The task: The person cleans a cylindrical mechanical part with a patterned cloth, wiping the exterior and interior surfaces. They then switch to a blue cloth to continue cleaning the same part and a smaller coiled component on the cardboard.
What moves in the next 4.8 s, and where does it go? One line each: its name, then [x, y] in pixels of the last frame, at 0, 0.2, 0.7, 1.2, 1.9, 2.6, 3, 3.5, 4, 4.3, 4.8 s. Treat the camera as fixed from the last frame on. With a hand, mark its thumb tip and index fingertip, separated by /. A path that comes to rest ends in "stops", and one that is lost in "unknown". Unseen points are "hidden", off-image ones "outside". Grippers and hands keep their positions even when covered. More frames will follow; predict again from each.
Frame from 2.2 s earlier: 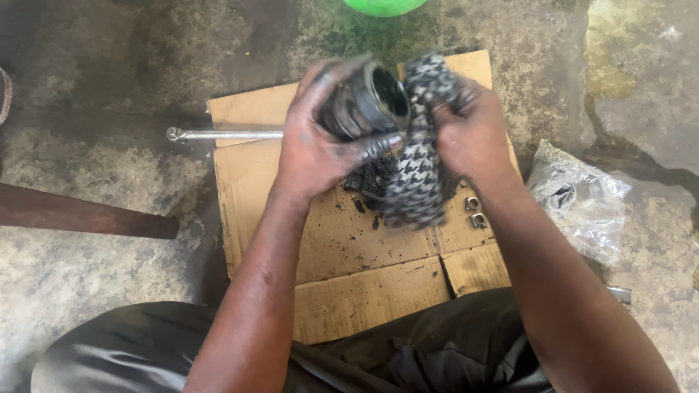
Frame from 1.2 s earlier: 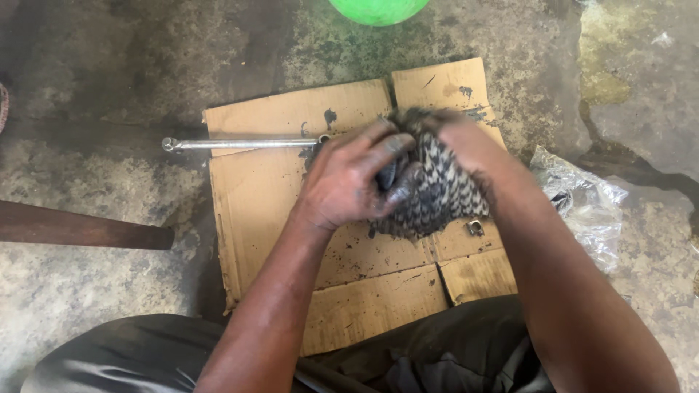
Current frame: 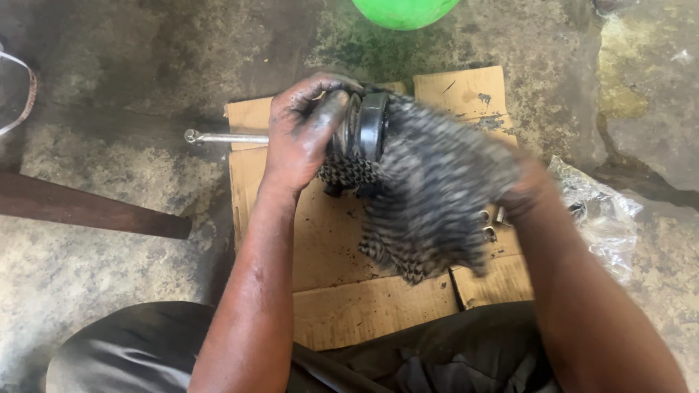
dark cylindrical metal joint housing: [358, 126] [363, 116] [387, 130] [420, 167] [376, 129] [434, 175] [375, 121] [418, 165] [375, 114] [371, 114] [450, 192]
black-and-white houndstooth cloth: [431, 180] [448, 158] [416, 133] [465, 174] [418, 134] [474, 179] [413, 132] [459, 189] [425, 124] [420, 140] [495, 219]
left hand: [346, 99]/[357, 91] [352, 85]/[349, 91] [391, 105]/[396, 113] [437, 159]/[434, 150] [375, 88]/[386, 98] [446, 163]/[447, 148] [381, 94]/[386, 94] [432, 159]/[432, 140] [407, 101]/[397, 98] [406, 108]/[391, 91] [471, 199]/[469, 155]
right hand: [471, 136]/[456, 140] [505, 143]/[491, 97] [423, 144]/[405, 115] [414, 151]/[411, 151] [411, 155]/[403, 121] [432, 131]/[422, 127] [424, 141]/[407, 121] [420, 132]/[403, 133] [415, 134]/[424, 93] [421, 124]/[418, 87] [421, 163]/[413, 143]

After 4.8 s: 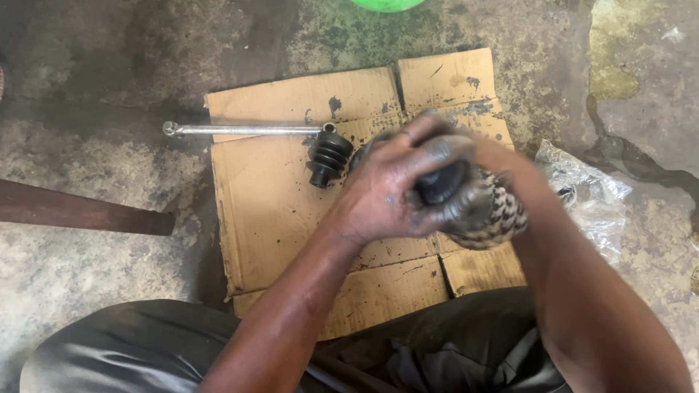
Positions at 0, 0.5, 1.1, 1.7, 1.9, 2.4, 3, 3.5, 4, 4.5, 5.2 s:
dark cylindrical metal joint housing: [450, 188] [382, 108] [409, 138] [392, 116] [369, 108] [380, 118] [405, 128] [391, 123] [378, 119] [366, 115] [378, 110]
black-and-white houndstooth cloth: [494, 213] [443, 123] [439, 137] [486, 132] [419, 121] [425, 123] [438, 160] [414, 146] [404, 155] [484, 132] [411, 133]
left hand: [472, 195]/[471, 150] [390, 87]/[383, 78] [435, 145]/[427, 103] [382, 98]/[375, 90] [375, 83]/[368, 76] [390, 92]/[384, 91] [433, 122]/[419, 108] [478, 198]/[474, 160] [469, 204]/[460, 159] [359, 67]/[350, 70] [391, 96]/[382, 93]
right hand: [418, 157]/[410, 135] [416, 155]/[406, 152] [441, 102]/[418, 108] [460, 89]/[432, 82] [396, 160]/[390, 114] [404, 140]/[411, 128] [442, 114]/[431, 117] [442, 149]/[441, 137] [416, 160]/[421, 134] [535, 56]/[508, 59] [401, 140]/[403, 119]

